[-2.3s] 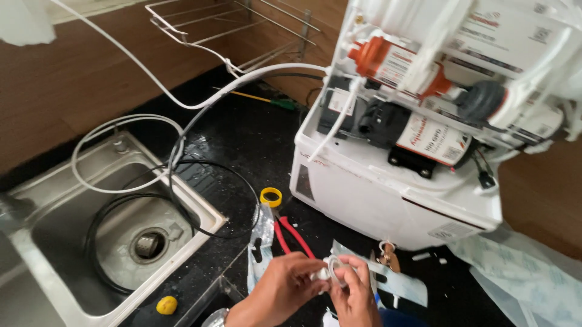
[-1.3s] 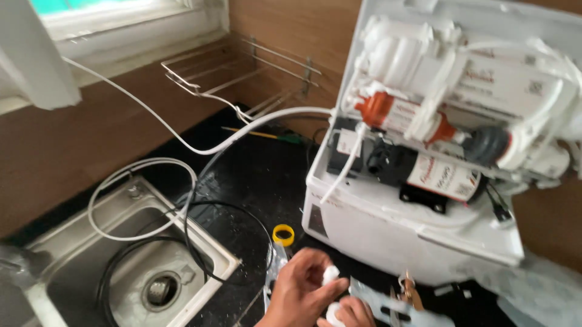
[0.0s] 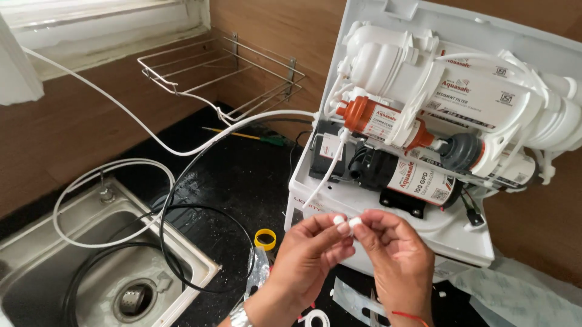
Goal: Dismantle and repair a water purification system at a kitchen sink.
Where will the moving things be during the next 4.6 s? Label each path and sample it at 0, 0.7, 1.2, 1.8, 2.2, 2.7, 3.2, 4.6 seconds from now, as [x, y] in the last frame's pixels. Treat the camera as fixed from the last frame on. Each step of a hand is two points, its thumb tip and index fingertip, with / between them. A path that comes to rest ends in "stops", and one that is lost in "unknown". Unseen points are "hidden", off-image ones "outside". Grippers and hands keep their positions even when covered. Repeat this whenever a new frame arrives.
white plastic elbow fitting: [347, 223] [348, 173] [352, 174] [358, 179] [358, 178] [356, 176] hidden [356, 191]
left hand: [342, 224]/[344, 222] [355, 174]/[343, 171] [358, 177]/[348, 167] [353, 186]/[356, 169] [355, 189]/[352, 159] [355, 171]/[357, 190] [360, 186]/[355, 182] [361, 197]/[353, 181]
right hand: [362, 229]/[366, 216] [374, 230]/[384, 211] [361, 232]/[377, 212] [361, 225]/[377, 212] [363, 182]/[366, 181] [364, 184]/[368, 183] [376, 221]/[385, 214] [366, 207]/[361, 184]

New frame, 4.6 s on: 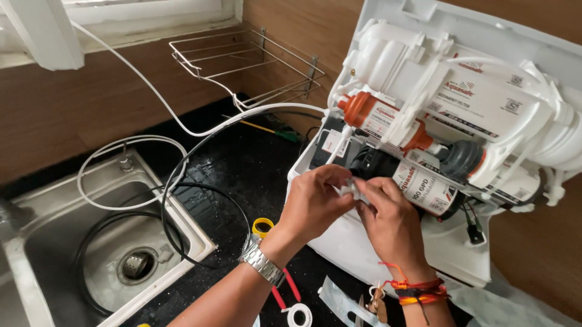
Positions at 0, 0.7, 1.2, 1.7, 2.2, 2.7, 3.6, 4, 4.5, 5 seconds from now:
white plastic elbow fitting: [350, 189] [352, 175] [350, 173] [350, 174] [351, 172] [352, 174] [348, 171] [354, 173] [349, 175] [350, 176]
left hand: [353, 195]/[349, 178] [354, 176]/[349, 180] [355, 171]/[345, 186] [354, 183]/[343, 171] [342, 169]/[347, 180] [365, 184]/[348, 200] [353, 169]/[346, 180] [360, 172]/[342, 195] [360, 185]/[336, 178] [356, 183]/[354, 176]
right hand: [359, 207]/[356, 183] [350, 200]/[354, 186] [344, 235]/[360, 214] [340, 229]/[361, 212] [345, 230]/[361, 213] [346, 230]/[363, 214] [346, 229]/[362, 213] [346, 235]/[360, 211] stops

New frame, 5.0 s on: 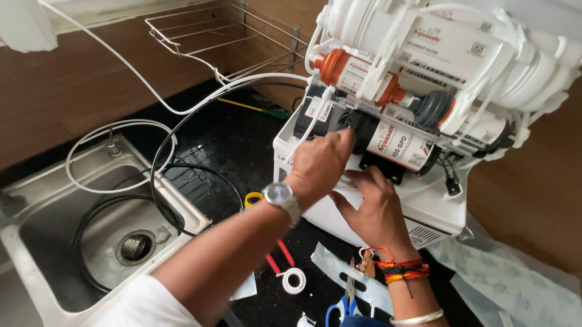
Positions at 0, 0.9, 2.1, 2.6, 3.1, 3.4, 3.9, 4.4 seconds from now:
white plastic elbow fitting: [334, 141] [335, 142] [339, 138] [335, 142] [340, 138] [338, 135] [340, 141] [348, 141]
left hand: [341, 149]/[339, 143] [349, 152]/[318, 157] [347, 140]/[348, 148] [346, 148]/[321, 148] [341, 136]/[339, 144] [342, 138]/[334, 143] [347, 140]/[331, 140] [345, 133]/[358, 148]

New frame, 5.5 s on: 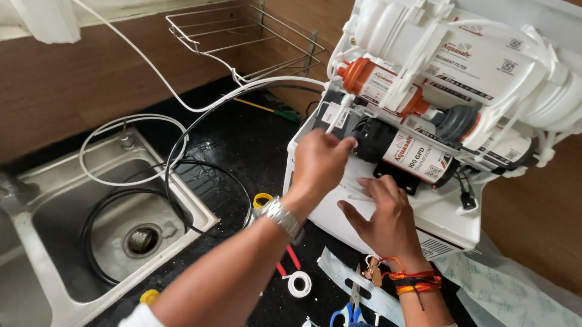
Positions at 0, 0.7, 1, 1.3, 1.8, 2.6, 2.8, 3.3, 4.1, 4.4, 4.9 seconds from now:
left hand: [354, 140]/[340, 154] [351, 140]/[355, 147] [351, 138]/[357, 144] [357, 136]/[356, 154] [359, 139]/[358, 156] [359, 139]/[348, 156] [361, 141]/[346, 155] [352, 132]/[362, 148] [328, 173]/[329, 159] [323, 177]/[323, 160] [320, 170]/[317, 157]
right hand: [340, 204]/[360, 185] [342, 202]/[360, 183] [346, 203]/[361, 183] [349, 205]/[363, 181] [345, 204]/[363, 184] [341, 207]/[362, 184] [338, 207]/[361, 185] [338, 207]/[362, 187] [341, 140]/[354, 152] [344, 135]/[352, 151] [339, 132]/[348, 151]

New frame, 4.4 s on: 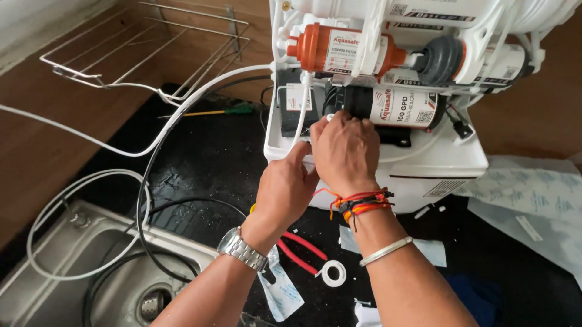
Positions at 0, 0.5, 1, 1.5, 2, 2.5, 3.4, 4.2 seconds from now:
white plastic elbow fitting: [330, 118] [329, 120] [329, 122] [328, 124] hidden hidden [337, 129] [337, 126]
curved white water tube: [396, 159] [396, 159] [396, 159] [396, 159] [396, 159] [396, 159] hidden [381, 157]
left hand: [318, 170]/[311, 152] [312, 164]/[304, 152] [314, 165]/[305, 154] [322, 132]/[334, 144] [310, 129]/[324, 136] [312, 121]/[325, 138] [327, 118]/[322, 138] [338, 122]/[340, 141]
right hand: [323, 117]/[337, 130] [316, 116]/[333, 132] [329, 111]/[333, 133] [329, 113]/[345, 127] [333, 129]/[341, 124] [340, 135]/[349, 129] [342, 130]/[356, 129] [388, 166]/[384, 155]

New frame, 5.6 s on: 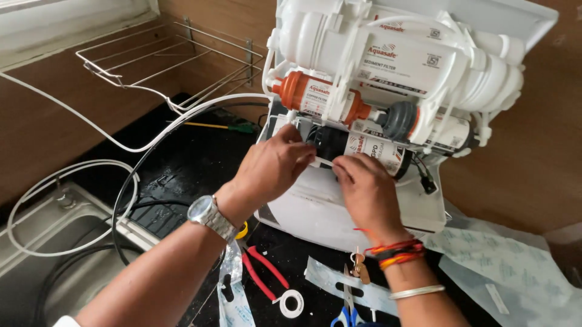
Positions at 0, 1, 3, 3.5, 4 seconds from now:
blue-handled scissors: [348, 309] [348, 309] hidden [335, 234] [330, 225]
curved white water tube: [338, 166] [374, 184] [372, 183] stops
left hand: [311, 158]/[314, 152] [320, 162]/[316, 165] [320, 163]/[324, 160] stops
right hand: [337, 171]/[336, 163] [432, 237]/[442, 228] unknown

